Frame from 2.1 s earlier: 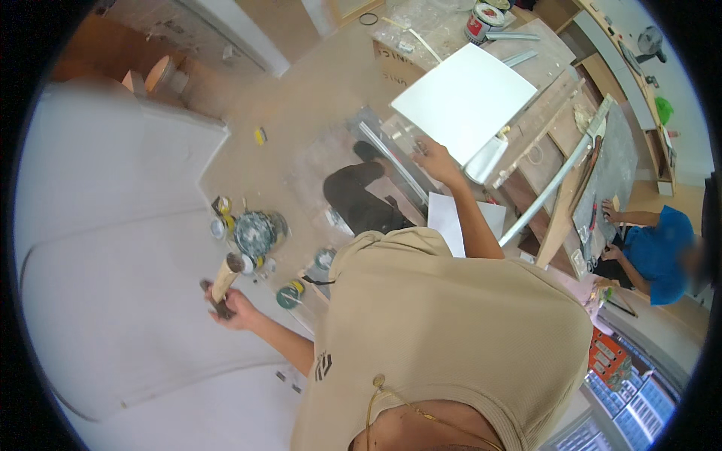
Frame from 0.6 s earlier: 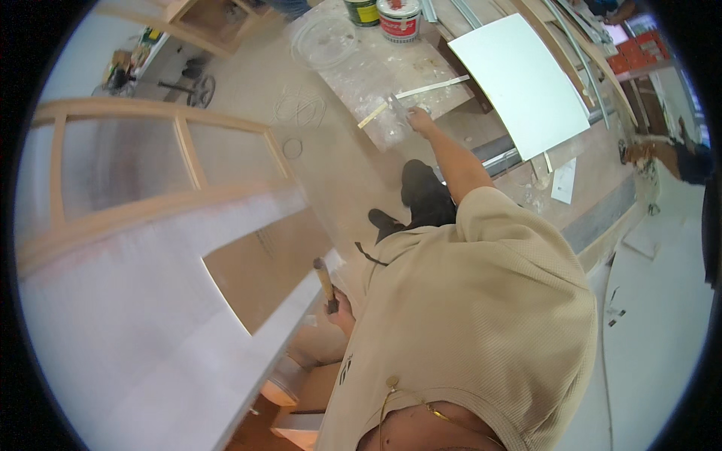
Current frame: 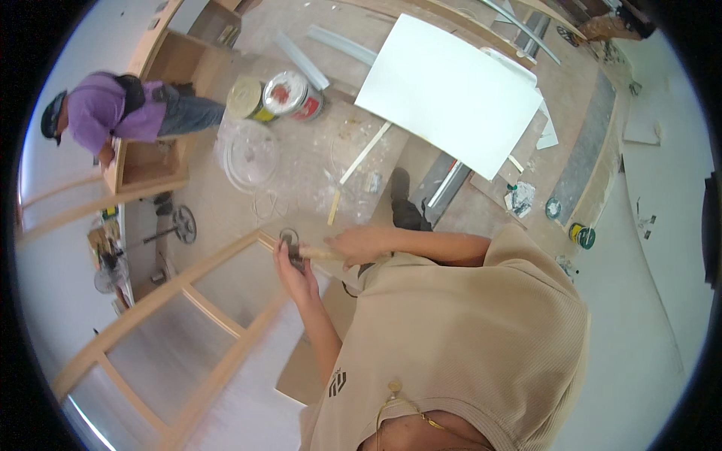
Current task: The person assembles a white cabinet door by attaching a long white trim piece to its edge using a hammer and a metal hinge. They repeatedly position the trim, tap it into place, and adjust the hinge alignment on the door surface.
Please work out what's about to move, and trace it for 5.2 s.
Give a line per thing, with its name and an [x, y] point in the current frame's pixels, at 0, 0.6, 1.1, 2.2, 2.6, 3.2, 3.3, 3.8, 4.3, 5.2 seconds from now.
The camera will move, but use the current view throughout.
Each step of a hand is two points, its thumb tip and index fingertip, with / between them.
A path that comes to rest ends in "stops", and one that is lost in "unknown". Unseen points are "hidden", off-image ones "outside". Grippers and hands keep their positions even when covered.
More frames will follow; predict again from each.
claw hammer with wooden handle: [314, 253] [540, 140] [530, 134] [422, 155] [424, 165] [390, 260] [389, 271] [422, 246] [416, 203] [437, 202]
white cabinet door with hinges: [448, 94] [452, 97] [445, 103] [334, 142] [338, 152] [335, 158] [337, 154] [330, 159] [332, 168] [330, 177]
left hand: [285, 249]/[284, 241] [374, 32]/[368, 33] [393, 39]/[377, 43] [258, 145]/[255, 137] [262, 160]/[257, 149] [292, 173]/[289, 139] [309, 167]/[313, 136] [330, 170]/[334, 144] [354, 175]/[354, 164] [352, 180]/[354, 169]
right hand: [342, 265]/[329, 244] [530, 129]/[534, 128] [527, 120]/[527, 122] [417, 137]/[420, 143] [418, 150]/[424, 151] [404, 252]/[452, 230] [404, 243]/[430, 217] [395, 240]/[413, 224] [397, 222]/[411, 214] [407, 224]/[430, 204]

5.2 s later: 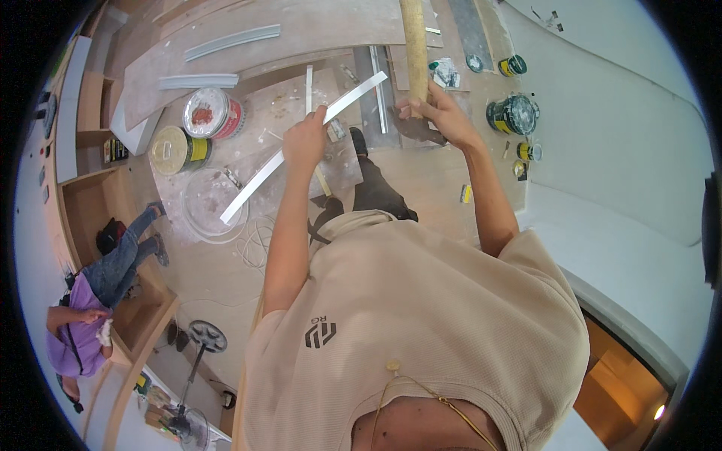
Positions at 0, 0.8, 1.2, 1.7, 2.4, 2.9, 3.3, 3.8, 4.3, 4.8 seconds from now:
claw hammer with wooden handle: [417, 70] [381, 93] [384, 86] [399, 84] [380, 92] [370, 101] [358, 106] [333, 118] [300, 149] [245, 189]
white cabinet door with hinges: [301, 144] [288, 125] [294, 127] [292, 126] [291, 123] [290, 129] [289, 133] [292, 128] stops
left hand: [327, 123]/[321, 113] [318, 111]/[307, 101] [319, 111]/[308, 102] [316, 114]/[307, 103] [273, 152]/[268, 132] [250, 172]/[242, 153] [230, 197]/[219, 191] [231, 192]/[223, 185] [230, 192]/[224, 186] [233, 188]/[226, 179]
right hand: [411, 102]/[411, 79] [380, 145]/[382, 87] [398, 123]/[403, 92] [397, 129]/[405, 99] [393, 137]/[399, 105] [385, 145]/[389, 113] [378, 151]/[379, 118] [357, 157]/[356, 129] [331, 181]/[322, 153] [286, 215]/[270, 190]

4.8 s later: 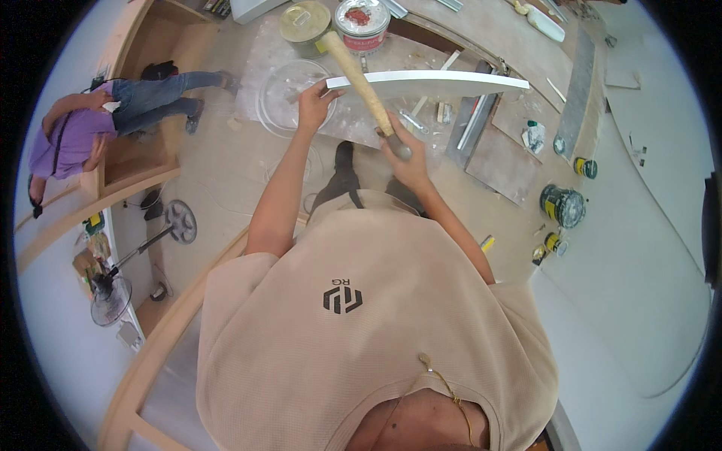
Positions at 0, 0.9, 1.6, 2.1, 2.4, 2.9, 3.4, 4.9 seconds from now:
claw hammer with wooden handle: [368, 95] [356, 97] [371, 101] [394, 98] [405, 99] [441, 95] [478, 105] [498, 182]
white cabinet door with hinges: [428, 82] [427, 81] [423, 81] [431, 80] [439, 80] [433, 81] [437, 83] [452, 93]
left hand: [340, 91]/[339, 81] [349, 93]/[346, 79] [349, 89]/[346, 76] [357, 84]/[360, 74] [370, 82]/[373, 75] [386, 77]/[390, 71] [420, 77]/[428, 70] [446, 72]/[454, 57]
right hand: [384, 143]/[390, 112] [368, 147]/[376, 118] [381, 147]/[393, 119] [397, 145]/[411, 117] [405, 145]/[419, 118] [426, 141]/[445, 117] [460, 139]/[479, 120] [470, 195]/[476, 191]

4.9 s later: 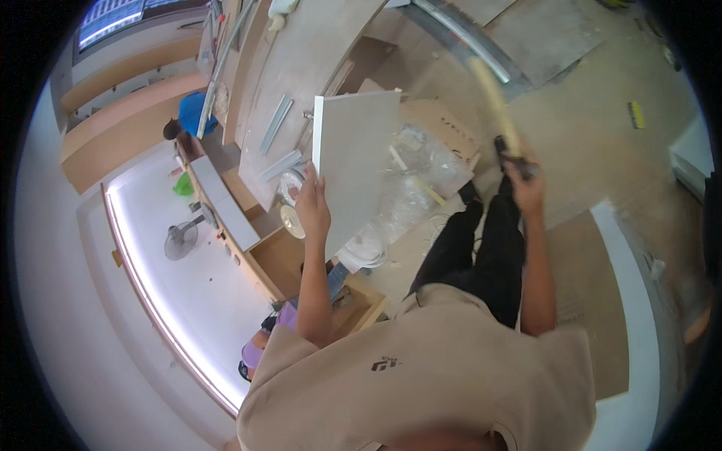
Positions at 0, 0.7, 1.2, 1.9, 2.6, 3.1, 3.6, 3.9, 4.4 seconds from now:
claw hammer with wooden handle: [502, 122] [549, 201] [539, 180] [529, 150] [359, 36] [319, 25] [334, 39] stops
white cabinet door with hinges: [353, 163] [337, 154] [346, 150] [351, 143] [350, 176] [366, 175] [353, 166] [343, 162] [333, 152]
left hand: [321, 180]/[308, 164] [300, 179]/[282, 162] [315, 137]/[294, 114] [317, 128]/[304, 106] [350, 176]/[325, 162] [354, 176]/[336, 161] [323, 179]/[312, 172] [313, 175]/[303, 167] [302, 167]/[292, 159]
right hand: [508, 166]/[512, 148] [541, 217]/[551, 210] [536, 209]/[546, 195] [530, 188]/[542, 168] [415, 55]/[380, 32] [360, 37]/[340, 26] [370, 95]/[353, 87] [358, 96]/[353, 93] [348, 97]/[337, 88]

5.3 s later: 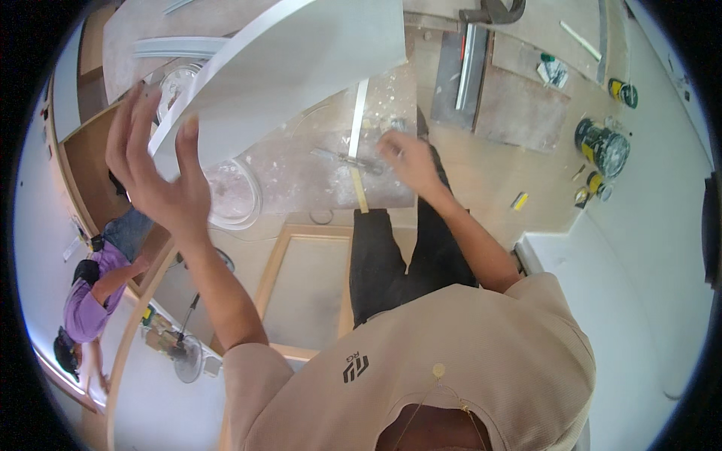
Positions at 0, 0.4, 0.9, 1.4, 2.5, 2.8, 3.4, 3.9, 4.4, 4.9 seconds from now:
white cabinet door with hinges: [288, 73] [279, 70] [279, 70] [279, 70] [280, 68] [280, 70] [281, 68] [273, 76] [268, 94] [287, 96]
metal utility knife: [345, 160] [332, 159] [357, 121] [391, 50] [419, 42] [419, 43] [423, 37] [409, 32] [406, 0] outside
left hand: [201, 114]/[166, 89] [304, 173]/[293, 161] [361, 154]/[340, 120] [393, 27]/[373, 24] [412, 2]/outside [412, 5]/outside [413, 1]/outside [403, 11]/[375, 24] [415, 30]/[416, 64] [456, 72]/[418, 56]
right hand: [382, 146]/[386, 137] [349, 168]/[345, 155] [368, 161]/[377, 144] [459, 15]/outside outside outside outside outside outside outside

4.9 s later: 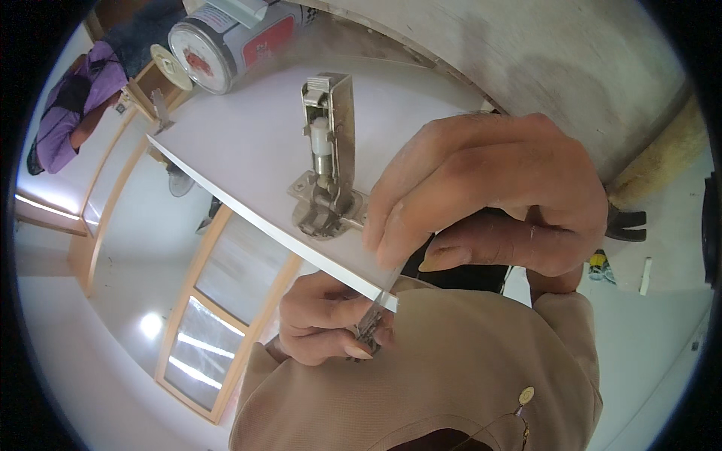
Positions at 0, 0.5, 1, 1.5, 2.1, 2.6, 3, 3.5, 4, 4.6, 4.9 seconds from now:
claw hammer with wooden handle: [657, 167] [660, 159] [653, 137] [594, 327] outside [420, 447] outside [467, 348] hidden [451, 332] [426, 363]
white cabinet door with hinges: [296, 158] [253, 121] stops
metal utility knife: [373, 313] [385, 313] [397, 288] [409, 289] [412, 290] [413, 294] [409, 297] [402, 300] [396, 280] [399, 285] [398, 289]
left hand: [353, 353]/[373, 299] [370, 352]/[393, 296] [395, 289]/[421, 217] [403, 290]/[441, 199] [402, 292]/[450, 213] [400, 296]/[453, 219] [400, 302]/[450, 225] [392, 310]/[446, 235] [393, 286]/[426, 200] [391, 290]/[431, 204] [390, 299]/[428, 210]
right hand: [430, 264]/[402, 253] [614, 181]/[678, 174] [618, 165]/[660, 162] [574, 382]/[639, 396] outside [508, 446]/outside outside [531, 410]/[478, 426] unknown

